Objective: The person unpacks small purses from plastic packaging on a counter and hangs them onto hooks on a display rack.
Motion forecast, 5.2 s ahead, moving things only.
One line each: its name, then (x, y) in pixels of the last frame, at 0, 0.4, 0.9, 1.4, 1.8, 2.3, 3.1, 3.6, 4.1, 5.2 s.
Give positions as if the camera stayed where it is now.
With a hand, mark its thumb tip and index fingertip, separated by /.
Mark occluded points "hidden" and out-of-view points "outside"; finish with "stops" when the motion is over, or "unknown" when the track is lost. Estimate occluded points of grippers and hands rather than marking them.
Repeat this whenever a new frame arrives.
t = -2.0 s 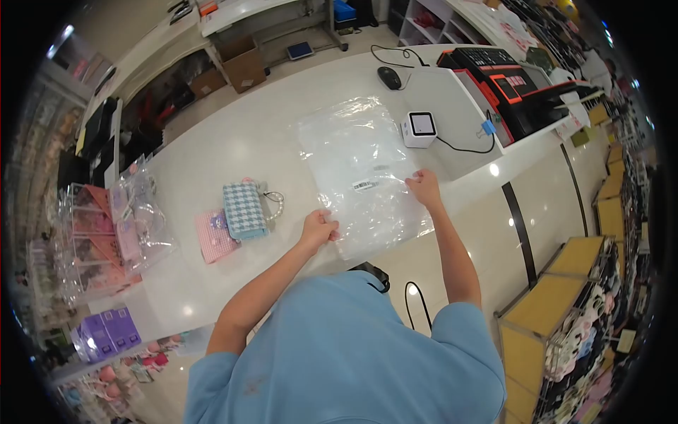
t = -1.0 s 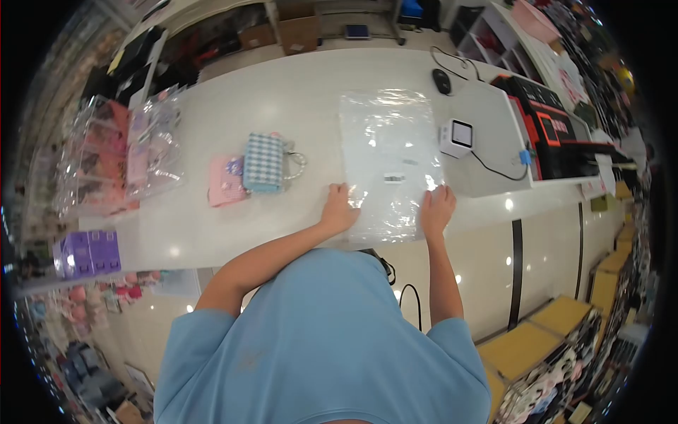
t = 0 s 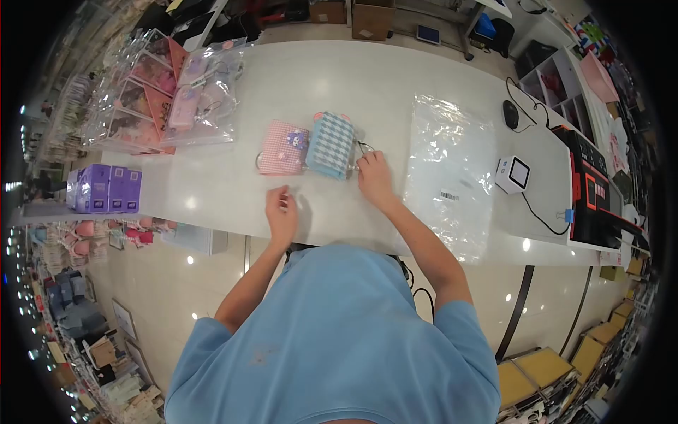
blue houndstooth purse with pearl handle: (331, 145) (345, 139) (373, 160) (351, 173) (355, 174) (349, 170) (347, 169) (342, 168) (341, 165) (334, 199)
pink checked purse with pearl handle: (283, 148) (283, 148) (281, 144) (308, 173) (308, 177) (317, 187) (323, 187) (323, 188) (319, 183) (305, 226)
left hand: (288, 196)/(286, 186) (284, 174)/(279, 162) (316, 171)/(319, 155) (301, 161)/(294, 146) (301, 158)/(289, 144) (314, 167)/(311, 156) (325, 185)/(309, 159) (326, 184)/(309, 157) (326, 190)/(305, 160) (314, 243)/(310, 208)
right hand: (363, 171)/(360, 163) (373, 145)/(374, 140) (371, 156)/(376, 146) (350, 163)/(356, 149) (355, 169)/(364, 155) (346, 170)/(342, 170) (346, 184)/(358, 164) (338, 189)/(351, 162) (339, 180)/(347, 166) (316, 219)/(322, 207)

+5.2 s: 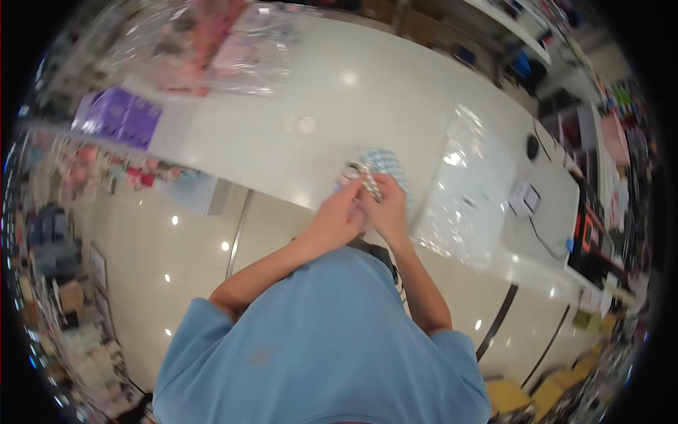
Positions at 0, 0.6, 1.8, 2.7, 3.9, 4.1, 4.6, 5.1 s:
blue houndstooth purse with pearl handle: (383, 172) (192, 236) (117, 245) (83, 245) hidden hidden hidden hidden
pink checked purse with pearl handle: (351, 191) (215, 275) hidden (89, 256) (74, 173) (78, 168) (84, 164) (84, 162)
left hand: (355, 210)/(361, 175) (205, 254)/(197, 240) (123, 251)/(118, 247) (86, 249)/(81, 244) (70, 160)/(69, 155) (73, 156)/(74, 149) (79, 154)/(82, 150) (80, 150)/(87, 145)
right hand: (363, 187)/(369, 177) (204, 262)/(199, 252) (124, 254)/(121, 251) (88, 246)/(86, 243) (73, 162)/(75, 158) (79, 157)/(80, 153) (82, 153)/(84, 149) (77, 159)/(87, 149)

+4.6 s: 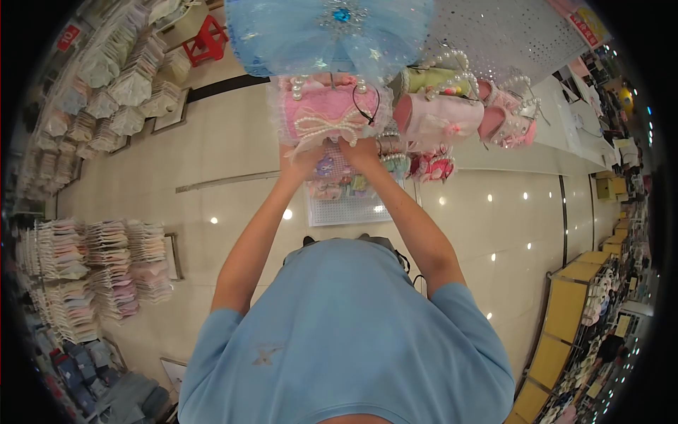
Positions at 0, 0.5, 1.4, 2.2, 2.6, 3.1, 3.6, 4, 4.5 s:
left hand: (320, 141)/(321, 133) (287, 141)/(298, 134) (284, 145)/(288, 133) (276, 264)/(276, 273) (282, 241)/(284, 249) (291, 258)/(290, 263) (366, 260)/(358, 264) (438, 231)/(431, 233) (628, 203)/(624, 201)
right hand: (335, 136)/(336, 128) (331, 148)/(351, 127) (335, 150)/(363, 129) (342, 229)/(346, 223) (373, 253)/(379, 255) (369, 260)/(373, 258) (441, 285)/(439, 289) (454, 290)/(450, 294) (514, 242)/(511, 246)

